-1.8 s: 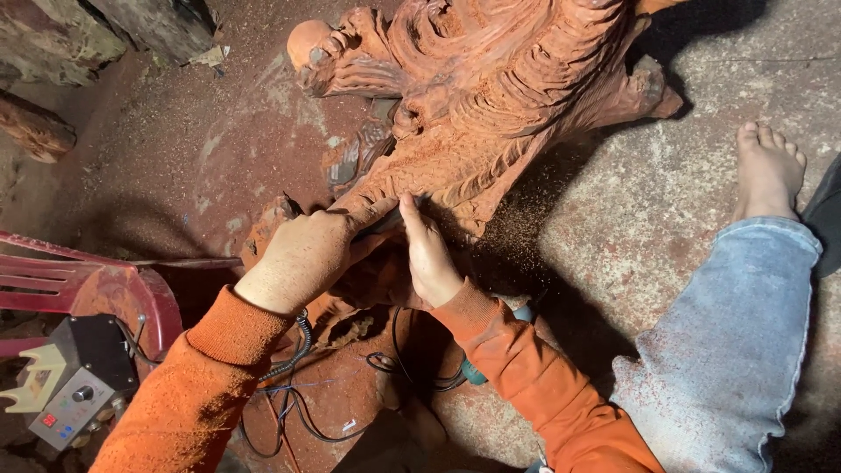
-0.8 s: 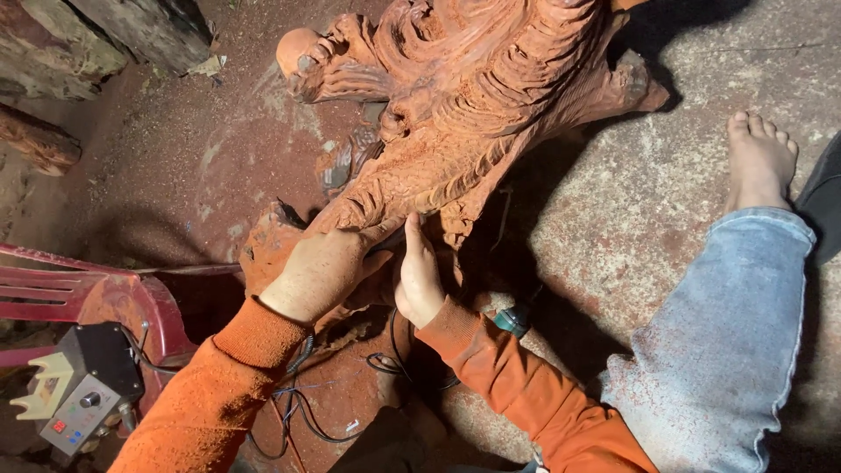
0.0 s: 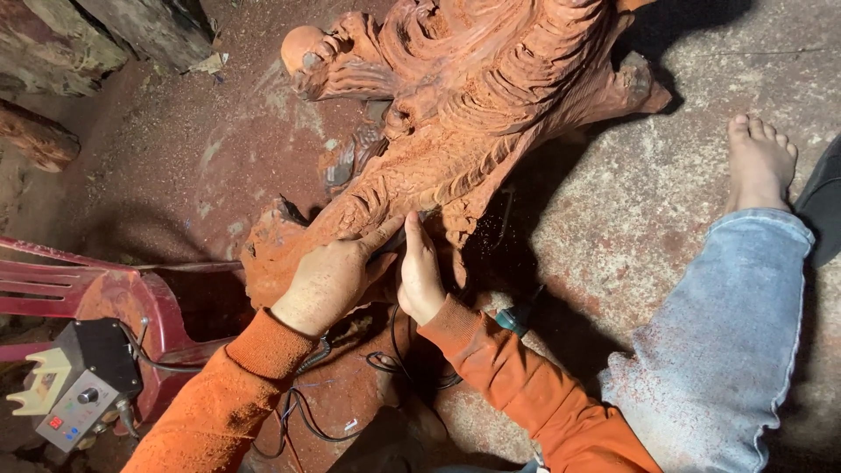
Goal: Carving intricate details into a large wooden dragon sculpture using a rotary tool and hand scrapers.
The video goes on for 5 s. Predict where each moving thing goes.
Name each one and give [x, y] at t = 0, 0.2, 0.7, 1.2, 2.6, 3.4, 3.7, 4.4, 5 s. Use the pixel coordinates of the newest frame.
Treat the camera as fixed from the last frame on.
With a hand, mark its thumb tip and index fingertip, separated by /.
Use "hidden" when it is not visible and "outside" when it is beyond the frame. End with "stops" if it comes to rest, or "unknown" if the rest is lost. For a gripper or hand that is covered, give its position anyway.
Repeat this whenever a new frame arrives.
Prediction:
black rotary carving handpiece: [384, 246] [384, 246] [382, 241] [383, 237] [377, 233] [387, 235] [392, 232] [397, 238] [398, 236]
left hand: [387, 259]/[397, 218] [387, 256]/[397, 217] [384, 253]/[390, 212] [384, 249]/[394, 208] [373, 243]/[374, 231] [390, 242]/[402, 213] [394, 237]/[406, 206] [400, 250]/[407, 224] [407, 245]/[413, 216]
right hand: [412, 217]/[407, 208] [411, 218]/[404, 207] [410, 216]/[398, 214] [412, 211]/[405, 213] [411, 202]/[396, 209] [416, 214]/[410, 206] [417, 211]/[414, 202] [423, 211]/[421, 203] [427, 207]/[426, 200]

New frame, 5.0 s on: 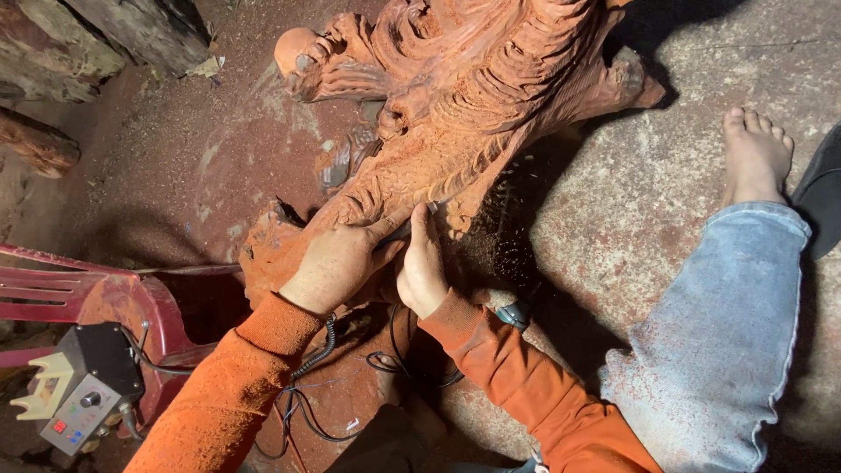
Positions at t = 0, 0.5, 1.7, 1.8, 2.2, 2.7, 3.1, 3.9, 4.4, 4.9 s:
left hand: [400, 245]/[406, 216] [394, 248]/[401, 213] [396, 248]/[382, 244] [396, 248]/[381, 242] [393, 251]/[375, 247] [393, 250]/[378, 246] [385, 248]/[384, 237] [382, 241]/[378, 232] [374, 237]/[388, 199] [394, 263]/[395, 235]
right hand: [419, 206]/[419, 199] [407, 207]/[405, 202] [411, 201]/[402, 214] [415, 207]/[408, 215] [428, 206]/[416, 213] [418, 207]/[405, 218] [408, 203]/[411, 199] [423, 196]/[422, 200] [388, 186]/[405, 191] [429, 213]/[411, 219]

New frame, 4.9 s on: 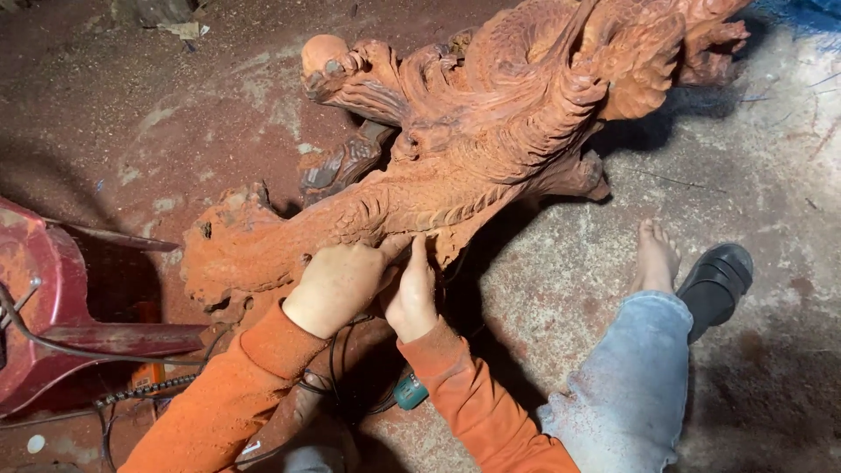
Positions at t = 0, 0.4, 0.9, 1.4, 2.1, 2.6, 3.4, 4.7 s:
black rotary carving handpiece: [398, 259] [396, 258] [394, 257] [401, 261] [413, 263] [412, 250] [415, 249] [405, 250]
left hand: [390, 273]/[394, 249] [388, 271]/[390, 255] [386, 270]/[397, 240] [397, 271]/[405, 250] [415, 277]/[420, 249] [415, 262]/[406, 258] [417, 263]/[423, 230] [407, 257]/[406, 246]
right hand: [422, 238]/[401, 239] [421, 232]/[395, 243] [419, 229]/[391, 239] [429, 239]/[402, 245] [437, 234]/[408, 241] [432, 246]/[416, 243] [431, 236]/[423, 230] [420, 237]/[411, 230]

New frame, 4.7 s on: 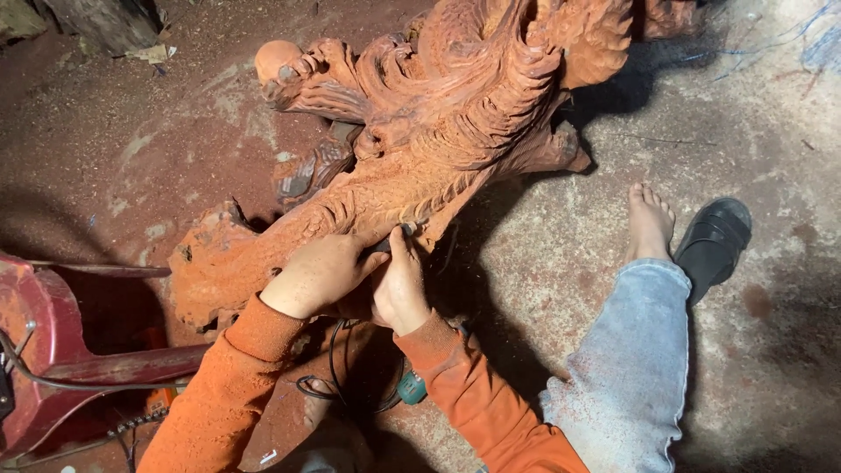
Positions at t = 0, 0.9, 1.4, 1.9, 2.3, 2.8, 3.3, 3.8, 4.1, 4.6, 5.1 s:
black rotary carving handpiece: [381, 246] [385, 244] [393, 254] [400, 256] [397, 247] [397, 246] [395, 249] [394, 249] [393, 248] [391, 248] [400, 254]
left hand: [379, 254]/[381, 242] [380, 252]/[386, 233] [395, 263]/[394, 237] [397, 259]/[404, 223] [395, 251]/[397, 237] [400, 255]/[390, 249] [397, 252]/[388, 255] [395, 257]/[396, 232] [391, 260]/[393, 224] [393, 258]/[394, 241] [398, 264]/[403, 231]
right hand: [397, 231]/[389, 225] [411, 224]/[402, 213] [413, 229]/[395, 234] [418, 223]/[396, 231] [417, 230]/[397, 230] [414, 222]/[400, 221] [411, 229]/[395, 229] [409, 230]/[396, 228] [406, 227]/[395, 219] [406, 232]/[393, 226] [417, 235]/[400, 231]

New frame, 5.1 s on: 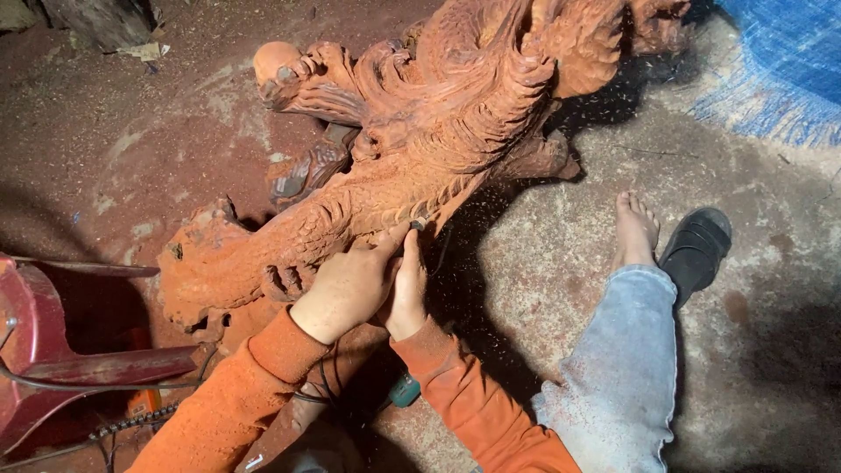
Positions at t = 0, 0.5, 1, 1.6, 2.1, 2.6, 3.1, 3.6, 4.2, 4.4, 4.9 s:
black rotary carving handpiece: [397, 254] [409, 245] [406, 247] [400, 249] [397, 248] [409, 249] stops
left hand: [397, 263]/[400, 231] [407, 251]/[415, 224] [408, 252]/[411, 226] [400, 256]/[406, 225] [398, 256]/[405, 226] [406, 254]/[407, 224] [412, 253]/[409, 221] [415, 251]/[408, 219] [412, 252]/[411, 217] [407, 256]/[412, 216] [411, 255]/[402, 220]
right hand: [414, 236]/[397, 232] [425, 228]/[402, 225] [418, 236]/[399, 231] [413, 246]/[400, 243] [410, 243]/[398, 241] [426, 226]/[398, 227] [420, 222]/[397, 223] [419, 221]/[396, 225] [419, 222]/[395, 230] [421, 220]/[397, 230] [409, 214]/[399, 221]

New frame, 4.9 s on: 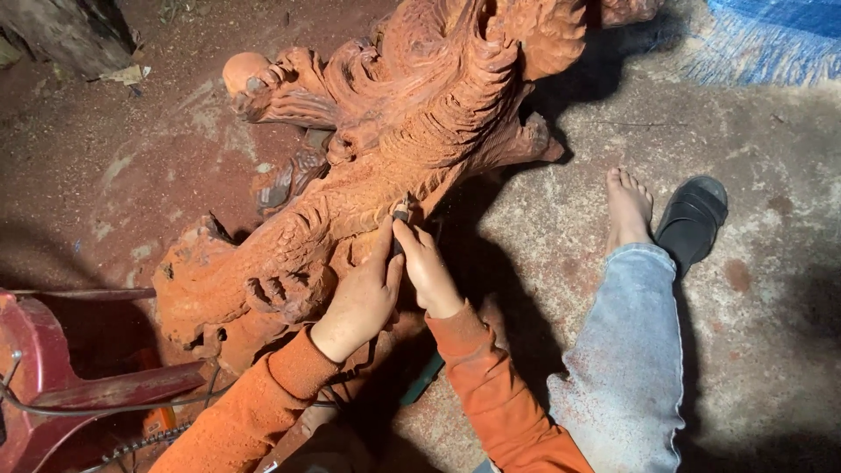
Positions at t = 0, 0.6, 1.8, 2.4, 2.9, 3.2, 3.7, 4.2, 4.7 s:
black rotary carving handpiece: [396, 244] [402, 243] [429, 256] [423, 259] [417, 264] [415, 264] [385, 252] stops
left hand: [394, 257]/[385, 222] [403, 255]/[393, 220] [438, 276]/[415, 233] [430, 270]/[409, 241] [426, 276]/[403, 245] [423, 278]/[399, 246] [378, 273]/[379, 238] [379, 259]/[382, 239] [381, 262]/[383, 233]
right hand: [392, 216]/[385, 223] [398, 215]/[387, 222] [424, 228]/[417, 230] [423, 233]/[414, 234] [414, 236]/[407, 234] [407, 240]/[400, 240] [400, 229]/[385, 234] [398, 224]/[373, 226] [398, 224]/[373, 224]

